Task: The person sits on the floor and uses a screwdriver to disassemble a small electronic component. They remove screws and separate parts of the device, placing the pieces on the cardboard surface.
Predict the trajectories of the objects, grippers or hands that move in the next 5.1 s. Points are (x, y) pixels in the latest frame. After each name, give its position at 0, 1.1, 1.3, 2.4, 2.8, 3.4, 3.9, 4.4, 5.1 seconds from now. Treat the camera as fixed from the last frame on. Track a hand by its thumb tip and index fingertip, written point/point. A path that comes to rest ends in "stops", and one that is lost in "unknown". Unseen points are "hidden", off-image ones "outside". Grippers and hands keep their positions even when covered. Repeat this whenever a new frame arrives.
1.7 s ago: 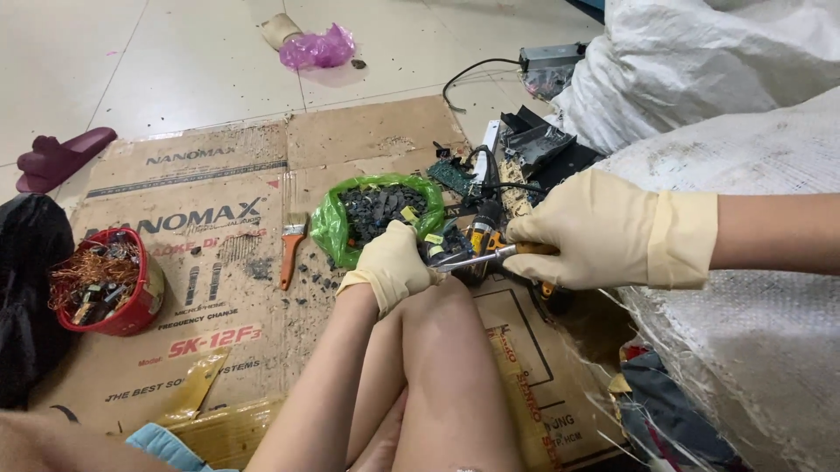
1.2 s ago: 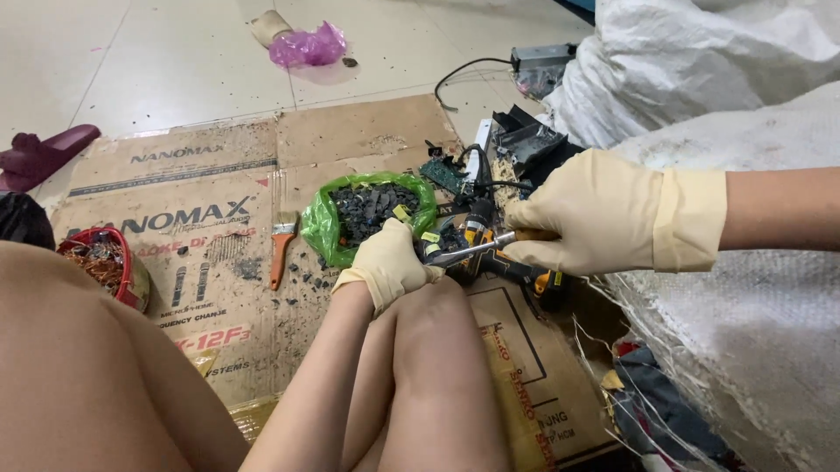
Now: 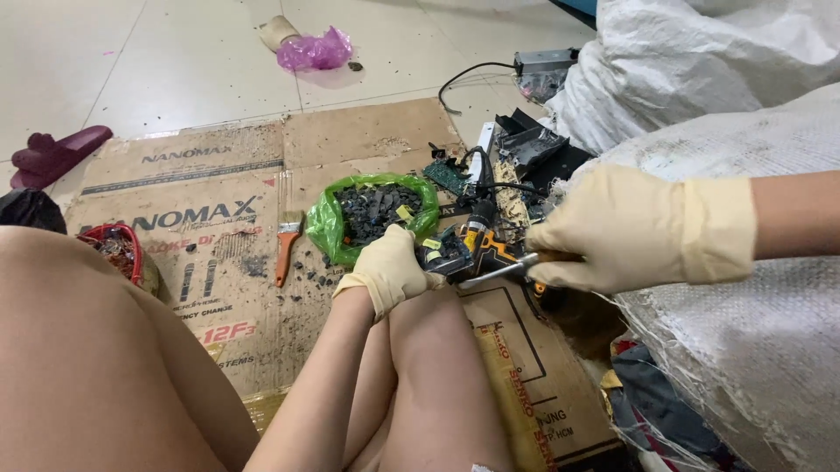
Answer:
screwdriver with orange handle: (528, 261) (482, 264) (498, 232) (513, 234) (522, 241) (525, 240) (549, 231) (531, 248) (530, 249)
small black electronic component with yellow parts: (440, 252) (463, 256) (464, 255) (491, 251) (496, 245) (498, 247) (512, 244) (500, 246) (497, 243)
left hand: (437, 286)/(409, 255) (472, 284)/(453, 270) (472, 283)/(446, 261) (510, 282)/(479, 253) (515, 279)/(477, 240) (520, 285)/(484, 246) (519, 279)/(488, 241) (509, 275)/(473, 240) (521, 275)/(474, 241)
right hand: (544, 268)/(567, 257) (484, 265)/(526, 267) (499, 238)/(539, 247) (520, 239)/(551, 240) (521, 246)/(550, 245) (530, 244)/(561, 236) (556, 238)/(584, 229) (539, 252)/(560, 241) (554, 252)/(569, 255)

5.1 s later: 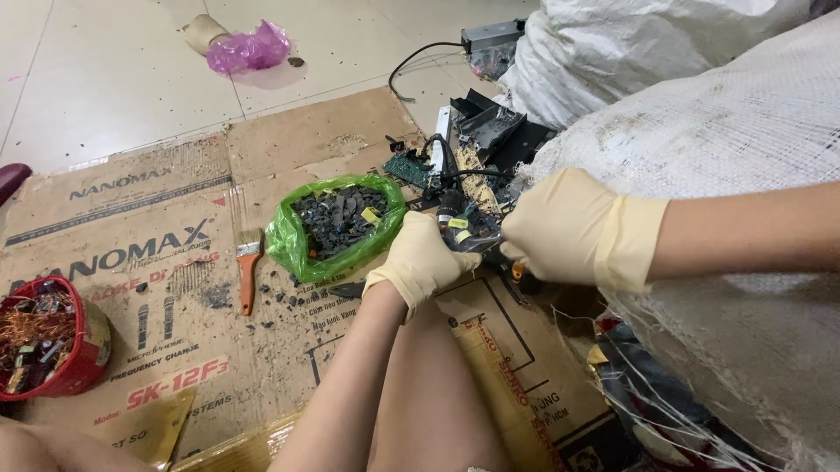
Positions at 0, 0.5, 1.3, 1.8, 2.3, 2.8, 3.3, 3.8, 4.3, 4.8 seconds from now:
screwdriver with orange handle: (499, 240) (514, 219) (509, 222) (507, 228) (505, 232) (504, 230) (499, 228) (490, 239) (466, 245) (438, 248)
small black electronic component with yellow parts: (465, 233) (476, 228) (470, 233) (472, 238) (474, 242) (464, 236) (447, 230) (436, 239) (412, 238) (382, 234)
left hand: (493, 265)/(442, 234) (494, 257)/(459, 241) (489, 260)/(453, 247) (489, 267)/(450, 255) (491, 267)/(451, 254) (488, 255)/(448, 244) (473, 244)/(431, 243) (452, 272)/(423, 237) (437, 271)/(404, 250) (396, 258)/(362, 242)
right hand: (523, 242)/(539, 243) (534, 219)/(560, 207) (523, 225)/(554, 209) (521, 232)/(548, 221) (518, 238)/(542, 222) (507, 232)/(539, 234) (499, 233)/(527, 244) (494, 247)/(510, 238) (467, 252)/(488, 249) (434, 261)/(460, 261)

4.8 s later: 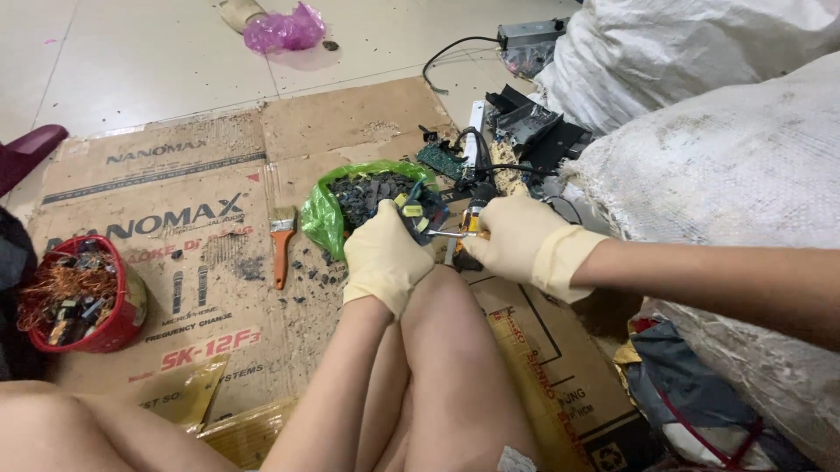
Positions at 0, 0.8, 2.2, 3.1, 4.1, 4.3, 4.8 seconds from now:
screwdriver with orange handle: (472, 235) (406, 253) (345, 314) (312, 305) (334, 313) (330, 302) (329, 321)
small black electronic component with yellow parts: (417, 218) (352, 252) (321, 329) (319, 330) (330, 332) stops
left hand: (431, 242)/(396, 224) (359, 284)/(341, 276) (312, 340)/(299, 316) (316, 340)/(291, 320) (332, 347)/(304, 329) (328, 345)/(302, 330) (322, 340)/(303, 333)
right hand: (469, 246)/(492, 249) (401, 265)/(415, 260) (347, 313)/(359, 330) (314, 305)/(327, 314) (339, 311)/(348, 319) (333, 304)/(349, 308) (332, 319)/(343, 328)

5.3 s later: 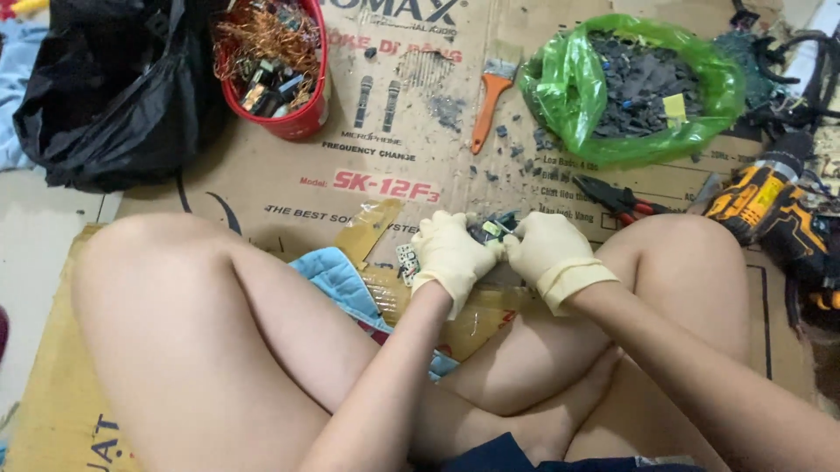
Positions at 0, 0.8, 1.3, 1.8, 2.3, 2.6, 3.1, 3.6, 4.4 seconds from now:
screwdriver with orange handle: (511, 233) (495, 241) (483, 229) (474, 237) (466, 244) (509, 225) (540, 229) (524, 241) (534, 249)
small black electronic component with yellow parts: (490, 232) (467, 240) (449, 231) (449, 240) (450, 249) (467, 239) (504, 246) (495, 249) (501, 251)
left hand: (498, 241)/(475, 230) (485, 220)/(454, 213) (460, 203)/(444, 207) (571, 135)/(554, 148) (522, 160)/(503, 144) (491, 261)/(461, 239) (515, 290)/(487, 246) (503, 291)/(486, 245) (505, 294)/(486, 251)
right hand: (511, 238)/(519, 248) (494, 250)/(501, 261) (491, 246)/(487, 259) (444, 262)/(443, 266) (465, 251)/(474, 265) (509, 232)/(507, 242) (542, 237)/(535, 254) (528, 247)/(524, 253) (543, 252)/(554, 268)

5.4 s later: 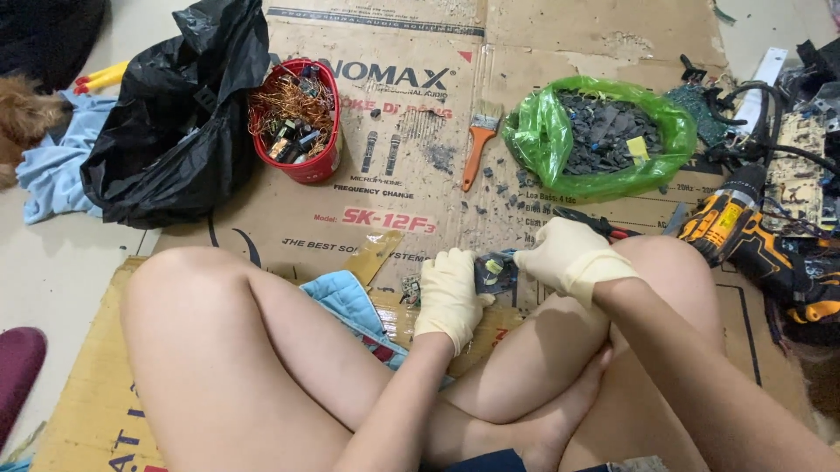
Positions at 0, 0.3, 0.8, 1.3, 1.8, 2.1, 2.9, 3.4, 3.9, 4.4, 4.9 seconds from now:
screwdriver with orange handle: (514, 258) (511, 264) (515, 263) (513, 258) (522, 257) (516, 253) (518, 250) (521, 262) (496, 266) (545, 268) (536, 271)
right hand: (525, 259)/(537, 274) (527, 265)/(533, 277) (517, 267)/(523, 264) (516, 268)/(522, 265) (534, 259)/(541, 267) (525, 246)/(539, 262) (523, 246)/(545, 257) (528, 259)/(540, 276) (496, 272)/(499, 275) (542, 288)/(551, 284) (536, 280)/(549, 291)

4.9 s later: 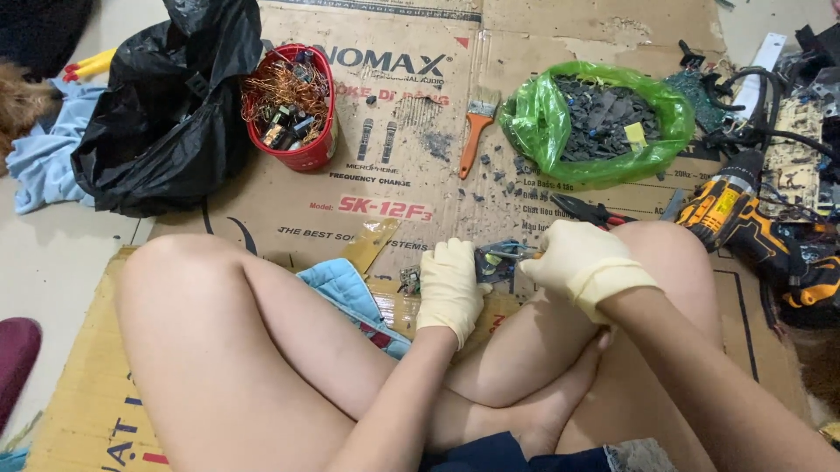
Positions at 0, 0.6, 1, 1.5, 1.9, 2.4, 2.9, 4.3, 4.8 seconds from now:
screwdriver with orange handle: (529, 257) (540, 252) (540, 254) (514, 239) (495, 237) (494, 235) (503, 252) (503, 258) (513, 250)
left hand: (487, 293)/(470, 257) (490, 294)/(468, 257) (487, 295)/(465, 260) (483, 289)/(460, 254) (489, 290)/(467, 255) (486, 285)/(467, 257) (487, 285)/(468, 256) (501, 287)/(480, 255) (502, 262)/(486, 256)
right hand: (529, 266)/(542, 276) (545, 263)/(549, 271) (554, 263)/(545, 256) (525, 244)/(517, 238) (508, 227)/(517, 232) (508, 231)/(520, 239) (511, 262)/(523, 267) (495, 264)/(505, 265) (518, 256)/(512, 274)

